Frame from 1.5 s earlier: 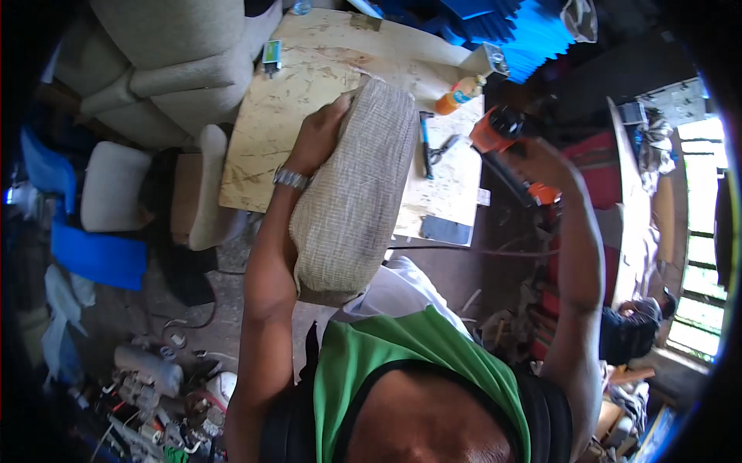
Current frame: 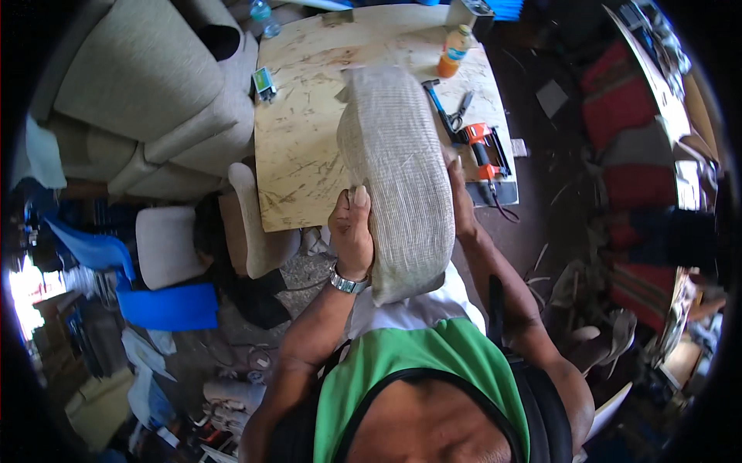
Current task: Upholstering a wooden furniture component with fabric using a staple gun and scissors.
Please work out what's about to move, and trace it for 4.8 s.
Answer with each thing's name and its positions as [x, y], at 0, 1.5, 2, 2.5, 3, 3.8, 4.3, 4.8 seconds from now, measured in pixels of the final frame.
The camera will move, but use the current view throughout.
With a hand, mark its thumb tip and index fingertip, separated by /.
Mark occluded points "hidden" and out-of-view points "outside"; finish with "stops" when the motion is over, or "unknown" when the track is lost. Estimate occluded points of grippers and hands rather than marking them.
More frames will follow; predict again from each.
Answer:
fabric-covered wooden seat panel: [397, 185] [401, 166] [382, 161] [377, 168] [356, 183] [394, 161] [411, 167] [377, 172]
orange pneumatic staple gun: [485, 150] [485, 150] [485, 150] [485, 150] [485, 150] [484, 148] [553, 87] [375, 102]
left hand: [360, 199]/[367, 189] [360, 151]/[377, 150] [342, 161]/[359, 160] [342, 155]/[356, 173] [285, 179]/[286, 186] [334, 155]/[328, 166] [374, 132]/[381, 155] [378, 130]/[389, 141]
right hand: [455, 159]/[430, 142] [426, 172]/[439, 109] [376, 276]/[372, 206] [379, 241]/[378, 179] [474, 152]/[477, 141] [481, 159]/[484, 157] [548, 104]/[549, 103] [377, 149]/[437, 96]

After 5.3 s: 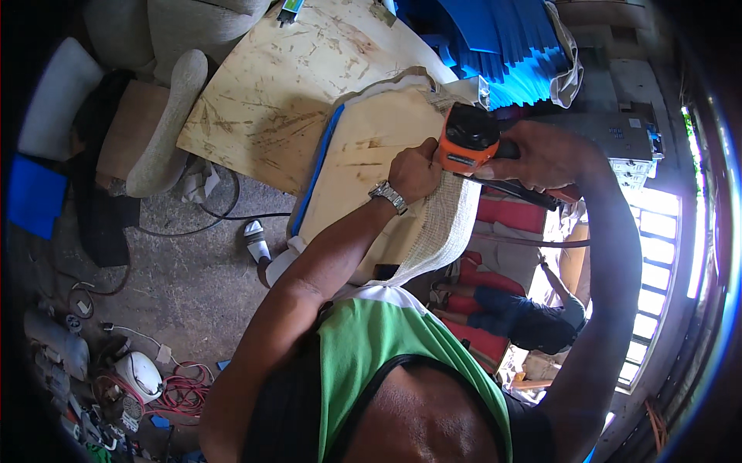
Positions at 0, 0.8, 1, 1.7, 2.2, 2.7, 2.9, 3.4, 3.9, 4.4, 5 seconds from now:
fabric-covered wooden seat panel: [383, 168] [395, 166] [412, 178] [405, 165] [429, 178] [426, 186] [410, 183] [416, 156] [419, 167] [424, 166] [300, 134]
orange pneumatic staple gun: [487, 148] [510, 117] [540, 145] [411, 196] [405, 198] [405, 198] [405, 198] [405, 198] [405, 198] [405, 198] [405, 188]
left hand: [439, 155]/[432, 154] [435, 143]/[425, 152] [410, 132]/[401, 143] [373, 216]/[369, 214] [411, 208]/[396, 211] [384, 204]/[391, 191] [375, 211]/[381, 192] [366, 196]/[354, 184] [368, 156]/[353, 149] [380, 173]/[386, 145] [222, 132]/[232, 126]
right hand: [480, 175]/[493, 158] [501, 132]/[514, 125] [529, 151]/[531, 158] [402, 202]/[408, 196] [461, 130]/[464, 116] [409, 263]/[427, 214] [546, 207]/[545, 181] [399, 246]/[403, 206] [461, 185]/[466, 164] [435, 209]/[454, 174] [398, 198]/[405, 191]

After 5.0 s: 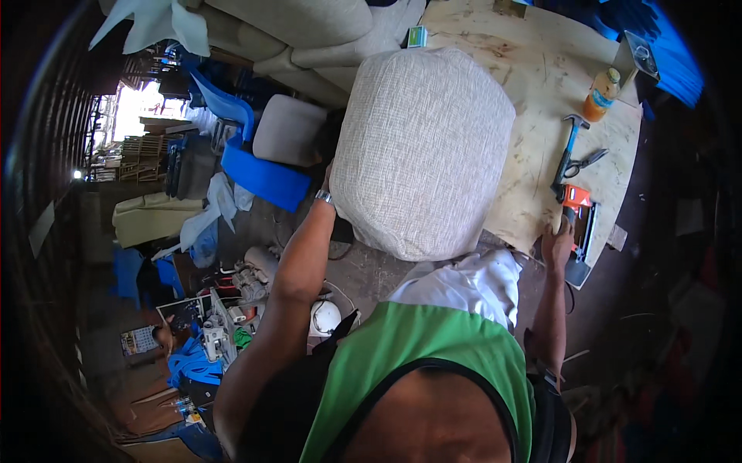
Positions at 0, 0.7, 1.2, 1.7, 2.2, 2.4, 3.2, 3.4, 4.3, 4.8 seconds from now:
fabric-covered wooden seat panel: [420, 153] [435, 152] [439, 164] [443, 164] [452, 163] [449, 162] [396, 160] [400, 156] [445, 154] [407, 184]
orange pneumatic staple gun: [576, 214] [584, 219] [666, 194] [466, 190] [483, 195] [487, 168] [619, 184] [587, 231] [573, 245] [573, 245]
left hand: [335, 158]/[350, 153] [381, 144]/[397, 152] [421, 144]/[443, 162] [474, 160]/[484, 179] [489, 169]/[502, 182] [480, 166]/[497, 179] [361, 135]/[387, 149] [339, 163]/[369, 164] [389, 152]/[365, 103] [346, 220]/[339, 193]
right hand: [548, 225]/[562, 216] [569, 217]/[575, 223] [593, 232]/[622, 220] [325, 232]/[393, 202] [355, 234]/[417, 211] [369, 212]/[430, 187] [577, 179]/[592, 201] [563, 236]/[569, 240] [540, 205]/[557, 185] [413, 222]/[426, 170]

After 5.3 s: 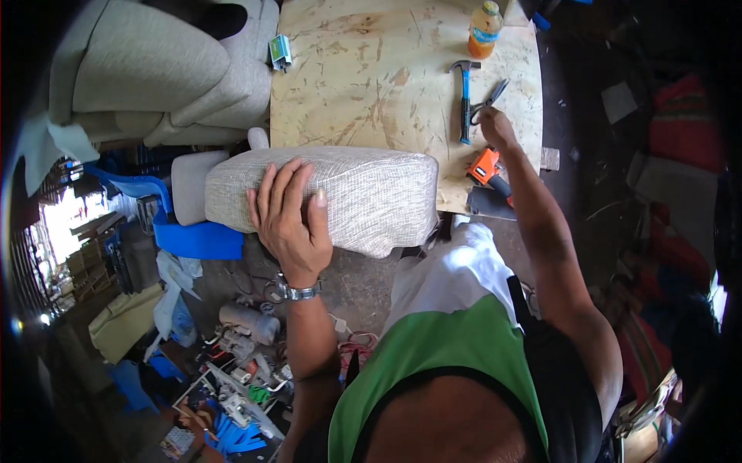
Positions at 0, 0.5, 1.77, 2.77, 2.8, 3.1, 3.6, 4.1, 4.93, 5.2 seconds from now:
fabric-covered wooden seat panel: [327, 199] [353, 168] [338, 236] [344, 255] [340, 252] [329, 254] [366, 256] [361, 256] [361, 270] [358, 266]
black metal scissors: [488, 104] [491, 101] [467, 268] [401, 289] [400, 288] [414, 299] [401, 274] [389, 264] [388, 268] [389, 270]
left hand: [323, 197]/[306, 168] [317, 208]/[300, 179] [385, 255]/[370, 214] [385, 248]/[395, 240] [385, 247]/[394, 239] [385, 255]/[386, 254] [390, 258]/[398, 259] [384, 262]/[392, 262] [384, 277]/[381, 278] [383, 274]/[381, 276]
right hand: [479, 118]/[475, 119] [476, 112]/[479, 115] [456, 290]/[455, 287] [408, 333]/[387, 332] [408, 332]/[388, 331] [417, 344]/[401, 338] [413, 316]/[397, 314] [398, 303]/[386, 303] [389, 303]/[386, 308] [388, 306]/[386, 309]

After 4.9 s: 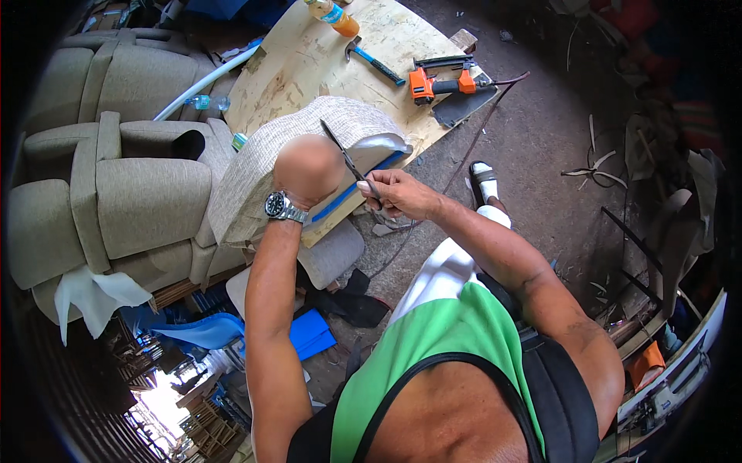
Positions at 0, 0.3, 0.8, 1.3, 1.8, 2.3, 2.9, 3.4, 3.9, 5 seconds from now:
fabric-covered wooden seat panel: [304, 162] [300, 161] [270, 171] [247, 141] [276, 193] [247, 232] [279, 199] [269, 135] [263, 144] [264, 124]
black metal scissors: [352, 167] [352, 167] [456, 120] [421, 36] [406, 42] stops
left hand: [334, 159]/[328, 160] [331, 158]/[327, 157] [332, 156]/[328, 151] [319, 127]/[302, 124] [293, 245]/[286, 237] [237, 295]/[246, 248] [198, 195]/[228, 156] [215, 97]/[221, 121] [201, 120]/[202, 138] [217, 139]/[235, 132]
right hand: [361, 182]/[373, 198] [359, 183]/[373, 198] [465, 143]/[471, 152] [429, 51]/[433, 49] [267, 145]/[282, 149] [231, 189]/[247, 201] [270, 114]/[285, 133] [258, 63]/[263, 64] [226, 95]/[233, 98] [241, 121]/[235, 95]

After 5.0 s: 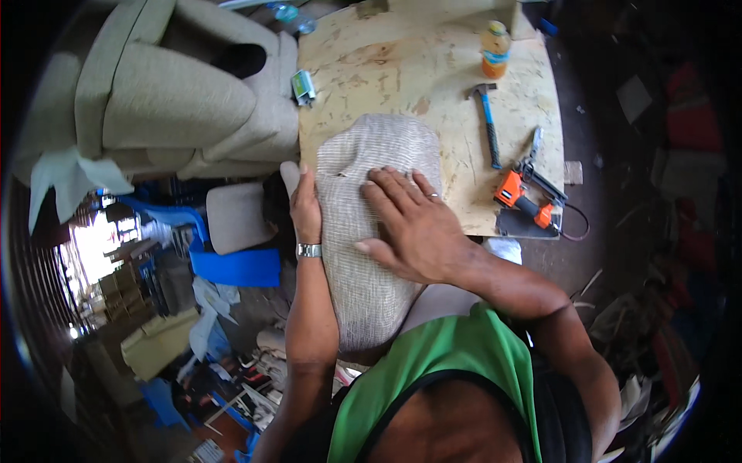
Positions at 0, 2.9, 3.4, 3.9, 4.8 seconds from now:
fabric-covered wooden seat panel: [373, 231] hidden hidden [425, 283] [415, 291]
orange pneumatic staple gun: [527, 197] [524, 199] [536, 219] [520, 299] [523, 304]
right hand: [362, 254]/[366, 191] [521, 210]/[526, 199] [530, 239]/[542, 231] [534, 339]/[531, 289] [522, 348]/[531, 300]

